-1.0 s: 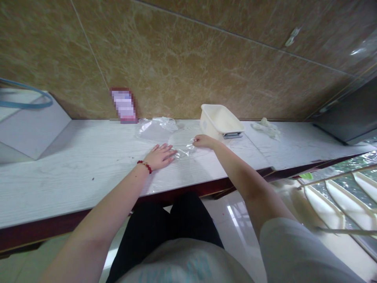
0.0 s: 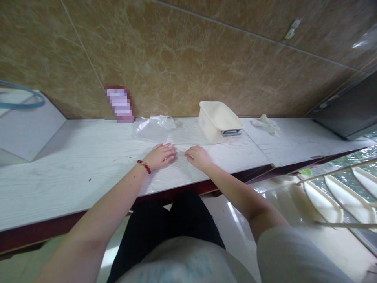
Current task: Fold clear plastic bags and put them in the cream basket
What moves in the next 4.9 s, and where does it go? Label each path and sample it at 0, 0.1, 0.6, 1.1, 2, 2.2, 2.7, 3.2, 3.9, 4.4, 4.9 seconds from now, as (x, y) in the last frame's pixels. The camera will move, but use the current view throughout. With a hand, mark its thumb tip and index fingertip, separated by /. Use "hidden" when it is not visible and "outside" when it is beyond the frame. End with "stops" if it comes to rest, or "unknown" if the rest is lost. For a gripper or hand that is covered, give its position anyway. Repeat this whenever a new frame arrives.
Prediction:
left hand: (174, 158)/(177, 154) (175, 159)/(179, 153) (177, 163)/(180, 160) (177, 165)/(181, 160) (177, 165)/(181, 161) (177, 165)/(181, 161) (177, 166)/(180, 161) (154, 150)/(155, 146) (151, 194)/(154, 189) (152, 183)/(152, 180) (152, 177)/(150, 178)
right hand: (188, 156)/(186, 156) (187, 156)/(186, 156) (187, 156)/(184, 152) (184, 157)/(182, 148) (182, 143)/(183, 135) (178, 143)/(180, 134) (177, 142)/(180, 133) (175, 145)/(177, 137) (188, 176)/(185, 166) (189, 184)/(188, 174) (190, 174)/(190, 174)

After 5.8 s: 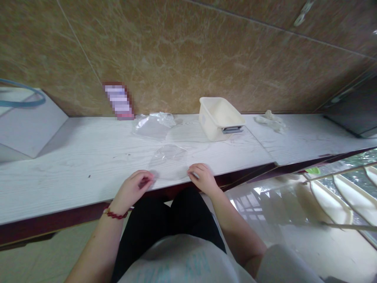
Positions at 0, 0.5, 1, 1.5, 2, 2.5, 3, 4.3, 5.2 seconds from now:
clear plastic bag: (169, 164) (169, 162) (169, 157) (169, 152) (168, 152) (169, 152) (169, 152) (167, 152) (173, 155)
left hand: (153, 180)/(153, 180) (152, 176)/(151, 175) (153, 159)/(150, 160) (155, 150)/(150, 143) (153, 148)/(151, 140) (155, 149)/(157, 148) (160, 150)/(162, 145) (155, 157)/(151, 148) (175, 163)/(176, 154)
right hand: (190, 173)/(187, 174) (190, 172)/(188, 171) (187, 160)/(186, 159) (185, 150)/(186, 145) (184, 147)/(184, 144) (183, 146)/(183, 145) (181, 145)/(180, 143) (181, 153)/(183, 144) (186, 158)/(187, 158)

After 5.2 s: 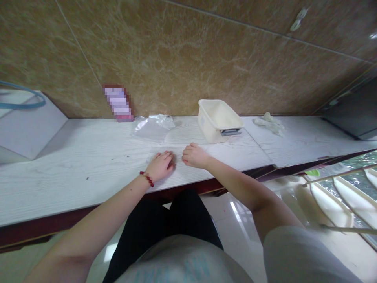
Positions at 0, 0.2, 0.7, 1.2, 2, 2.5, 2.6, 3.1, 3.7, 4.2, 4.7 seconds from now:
clear plastic bag: (172, 157) (173, 157) (174, 150) (164, 139) (161, 142) (161, 141) (161, 141) (163, 143) stops
left hand: (174, 165)/(175, 156) (175, 164)/(175, 154) (170, 155)/(175, 151) (161, 130)/(167, 128) (157, 134)/(166, 133) (158, 137)/(162, 133) (158, 137)/(161, 132) (157, 138)/(159, 134) (158, 136)/(164, 137) (161, 136)/(159, 137) (161, 134)/(161, 137)
right hand: (184, 160)/(186, 160) (184, 157)/(184, 157) (183, 146)/(182, 144) (177, 129)/(174, 132) (164, 135)/(166, 137) (165, 135)/(165, 135) (167, 134)/(166, 134) (168, 136)/(166, 136) (173, 140)/(172, 138) (169, 129)/(168, 133) (165, 134)/(165, 139)

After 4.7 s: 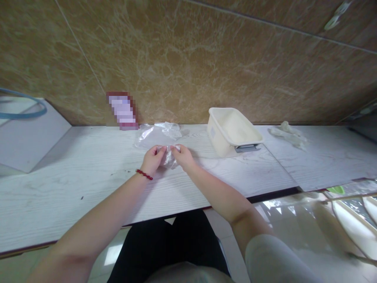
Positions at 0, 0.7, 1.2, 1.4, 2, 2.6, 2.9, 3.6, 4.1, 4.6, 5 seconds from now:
clear plastic bag: (169, 156) (166, 154) (166, 159) (168, 152) (171, 150) (173, 149) (182, 143) (235, 133) hidden hidden hidden
left hand: (167, 147)/(166, 150) (157, 142)/(160, 146) (165, 149)/(165, 152) (163, 147)/(162, 145) (149, 137)/(157, 137) (164, 147)/(158, 136) (163, 144)/(158, 136) (165, 146)/(165, 143) stops
right hand: (171, 146)/(171, 151) (171, 145)/(170, 147) (166, 159)/(166, 154) (169, 150)/(172, 151) (175, 143)/(175, 144) (174, 144)/(176, 144) (184, 138)/(185, 138) (233, 137)/(231, 135) unknown

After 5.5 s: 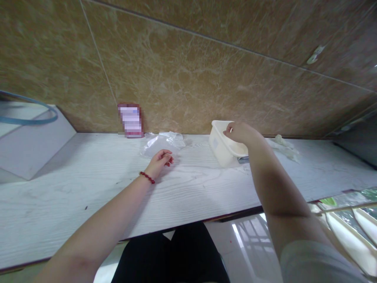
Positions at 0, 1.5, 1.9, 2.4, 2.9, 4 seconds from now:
left hand: (172, 156)/(172, 154) (166, 159)/(166, 160) stops
right hand: (224, 134)/(226, 134) (175, 155)/(173, 154) stops

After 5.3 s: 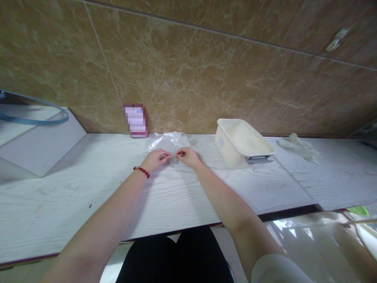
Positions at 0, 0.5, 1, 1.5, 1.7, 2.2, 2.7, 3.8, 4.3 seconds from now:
left hand: (170, 157)/(170, 157) (174, 157)/(174, 155) (175, 159)/(175, 157) (174, 157)/(174, 157) (172, 155)/(173, 155) (169, 155)/(173, 152) (171, 156)/(172, 156) (165, 154)/(168, 147) (162, 152)/(165, 148)

